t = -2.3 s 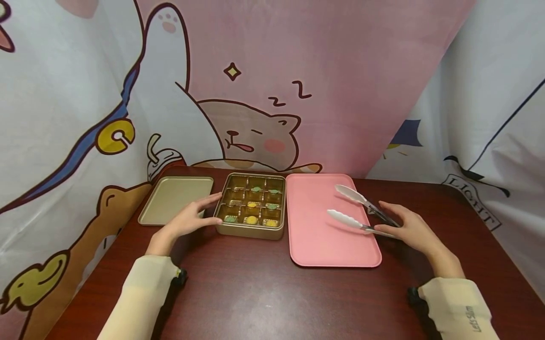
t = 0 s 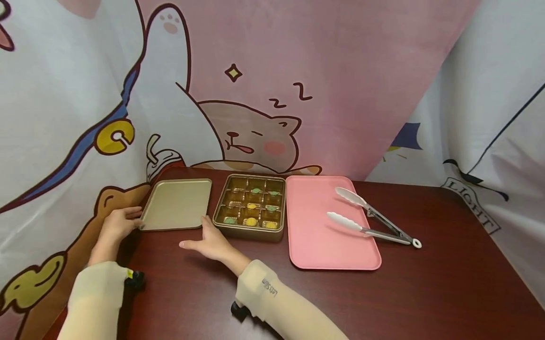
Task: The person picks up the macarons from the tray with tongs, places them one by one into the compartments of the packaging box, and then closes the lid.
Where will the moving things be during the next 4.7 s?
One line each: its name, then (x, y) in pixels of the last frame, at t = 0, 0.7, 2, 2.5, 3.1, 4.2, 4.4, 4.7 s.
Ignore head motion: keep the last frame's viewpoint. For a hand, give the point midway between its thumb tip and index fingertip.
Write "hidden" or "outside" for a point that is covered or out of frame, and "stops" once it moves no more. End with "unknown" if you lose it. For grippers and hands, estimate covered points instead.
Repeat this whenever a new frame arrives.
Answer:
gold square tin lid: (176, 204) (174, 203) (241, 154) (251, 153) (247, 167) (249, 190) (250, 193) (251, 194)
left hand: (145, 216) (139, 215) (206, 168) (215, 167) (212, 167) (221, 183) (221, 185) (223, 188)
right hand: (196, 229) (199, 221) (287, 170) (298, 167) (301, 167) (289, 192) stops

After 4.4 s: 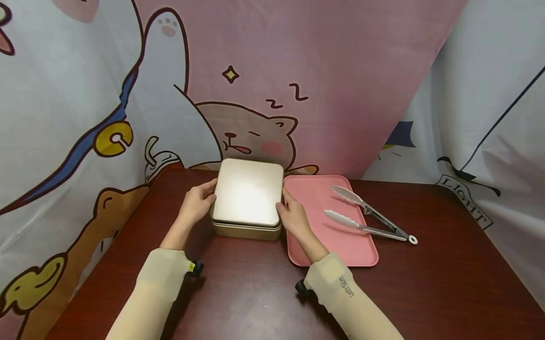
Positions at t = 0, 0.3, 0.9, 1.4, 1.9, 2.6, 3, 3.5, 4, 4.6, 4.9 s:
left hand: (220, 186) (222, 188) (224, 194) (225, 195) (225, 192) (225, 192) (223, 194) (222, 195) stops
right hand: (286, 194) (287, 194) (287, 199) (287, 200) (286, 199) (286, 201) (283, 202) stops

